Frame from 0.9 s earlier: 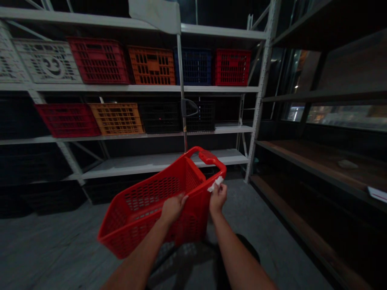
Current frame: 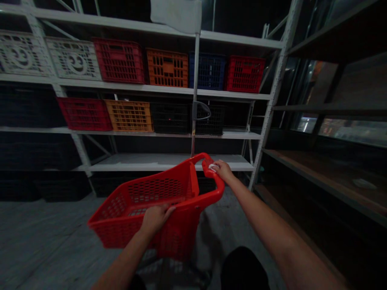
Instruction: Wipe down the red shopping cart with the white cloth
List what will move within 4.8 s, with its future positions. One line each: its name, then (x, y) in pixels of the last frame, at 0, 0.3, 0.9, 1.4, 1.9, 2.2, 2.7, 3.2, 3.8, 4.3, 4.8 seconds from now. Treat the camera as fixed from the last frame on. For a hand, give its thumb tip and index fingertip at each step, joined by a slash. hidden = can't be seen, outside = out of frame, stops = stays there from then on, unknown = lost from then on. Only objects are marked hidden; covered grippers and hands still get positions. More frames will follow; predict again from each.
red shopping cart: (162, 209) (159, 211) (157, 209) (152, 206) (154, 205) (152, 204) (153, 204) (159, 204) (166, 201) (163, 204) (160, 203)
white cloth: (213, 168) (209, 189) (182, 203) (190, 183) (178, 190) (198, 170) (170, 187) (165, 191) (201, 182) (174, 192) (180, 175)
left hand: (174, 206)/(167, 213) (163, 208)/(157, 215) (144, 208)/(145, 205) (182, 206)/(180, 199) (181, 209)/(172, 212) (178, 211)/(169, 214) (170, 207)/(159, 203) (165, 203)/(154, 194) (155, 200)/(154, 202) (144, 201)/(145, 201) (150, 191)/(143, 197)
right hand: (213, 167)/(212, 167) (209, 188)/(207, 191) (183, 198)/(183, 202) (196, 189)/(186, 184) (184, 197)/(174, 197) (199, 172)/(198, 175) (173, 186)/(172, 192) (167, 189)/(167, 191) (201, 191)/(195, 187) (179, 198)/(174, 196) (178, 177)/(179, 181)

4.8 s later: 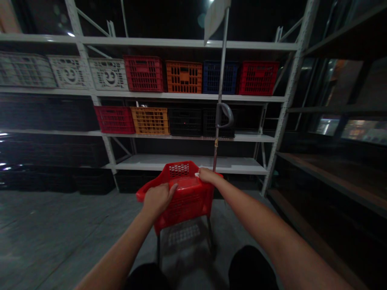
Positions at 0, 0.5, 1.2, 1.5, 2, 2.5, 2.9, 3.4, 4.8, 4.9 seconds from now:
red shopping cart: (181, 197) (179, 197) (185, 198) (185, 199) (184, 199) (185, 205) (189, 207) (203, 206) (209, 209) (209, 208)
white cloth: (197, 174) (209, 184) (228, 192) (223, 187) (223, 192) (201, 190) (199, 143) (192, 192) (179, 189) (180, 187)
left hand: (174, 186)/(166, 192) (159, 187)/(154, 191) (164, 188)/(159, 192) (162, 189)/(158, 191) (153, 185)/(154, 188) (191, 199)/(188, 199) (193, 210)/(186, 215) (181, 199)/(178, 205) (177, 200)/(167, 203) (178, 201)/(167, 203)
right hand: (196, 176)/(196, 179) (211, 183)/(210, 185) (230, 199)/(228, 198) (223, 187)/(222, 191) (228, 188)/(228, 190) (201, 192)/(206, 192) (197, 142)/(205, 145) (191, 194)/(197, 193) (181, 190)/(176, 191) (181, 190)/(176, 189)

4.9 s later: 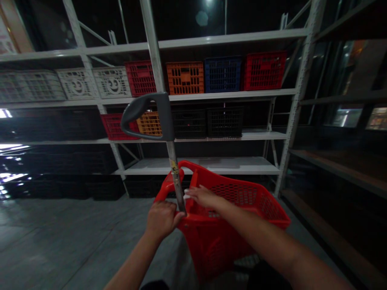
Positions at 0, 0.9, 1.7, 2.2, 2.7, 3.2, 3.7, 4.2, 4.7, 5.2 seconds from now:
white cloth: (187, 194) hidden (229, 215) (213, 216) (251, 217) (217, 211) (275, 212) outside outside outside
left hand: (185, 212)/(174, 214) (189, 212)/(178, 217) (188, 202)/(178, 209) (180, 199)/(171, 205) (176, 195)/(168, 201) (180, 194)/(171, 199) (180, 191)/(173, 187) outside/(229, 275) outside outside

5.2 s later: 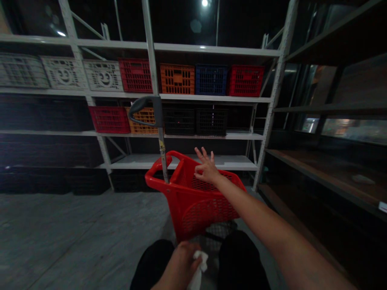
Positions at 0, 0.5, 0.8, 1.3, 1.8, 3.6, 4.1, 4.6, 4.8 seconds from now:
red shopping cart: (197, 196) (197, 196) (197, 196) (197, 196) (198, 193) (193, 188) (188, 186) stops
white cloth: (199, 267) (185, 241) (185, 239) (191, 174) (186, 191) (218, 207) (201, 206) (192, 203) (208, 200)
left hand: (198, 258)/(202, 255) (187, 222)/(186, 233) (184, 217)/(186, 233) (160, 181)/(158, 179) (161, 176)/(158, 181) (171, 187)/(164, 185) (184, 198)/(176, 192) (183, 198)/(179, 191) (184, 199)/(179, 191)
right hand: (196, 174)/(197, 175) (189, 201)/(189, 204) (183, 234)/(188, 214) (196, 184)/(189, 172) (193, 197)/(186, 187) (223, 214)/(216, 203) (207, 212)/(201, 204) (190, 218)/(186, 208) (211, 208)/(204, 200)

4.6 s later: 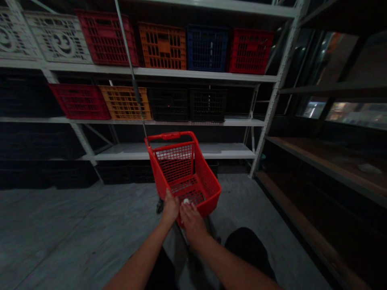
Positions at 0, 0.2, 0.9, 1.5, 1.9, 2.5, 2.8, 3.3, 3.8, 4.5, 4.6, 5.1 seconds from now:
red shopping cart: (183, 179) (182, 181) (179, 184) (177, 186) (176, 192) (173, 194) (171, 194) (172, 195) (165, 198) (164, 198) (165, 198) (173, 199)
white cloth: (186, 202) (205, 198) (226, 192) (209, 198) (202, 181) (193, 200) (194, 196) (184, 226) (185, 191) (175, 213) (167, 235) (209, 170)
right hand: (185, 220)/(180, 208) (209, 207)/(200, 198) (234, 199)/(226, 188) (210, 198)/(211, 197) (202, 180)/(202, 183) (201, 200)/(193, 194) (199, 198)/(192, 189) (192, 239)/(181, 236) (187, 200)/(180, 195) (175, 217)/(171, 218) (167, 244)/(160, 240) (211, 175)/(205, 169)

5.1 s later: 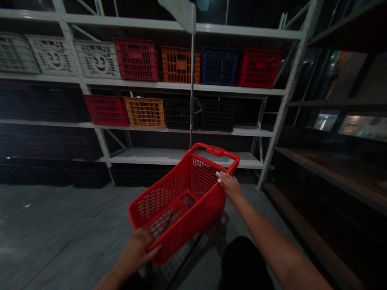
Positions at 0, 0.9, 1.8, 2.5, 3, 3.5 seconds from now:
red shopping cart: (184, 203) hidden (182, 199) (175, 201) (177, 203) (179, 201)
white cloth: (220, 176) (245, 165) (242, 171) (225, 166) (215, 178) (204, 191)
right hand: (221, 182)/(216, 175) (247, 171)/(243, 162) (234, 176)/(242, 170) (227, 169)/(221, 169) (204, 196)/(204, 198) (206, 192)/(211, 195)

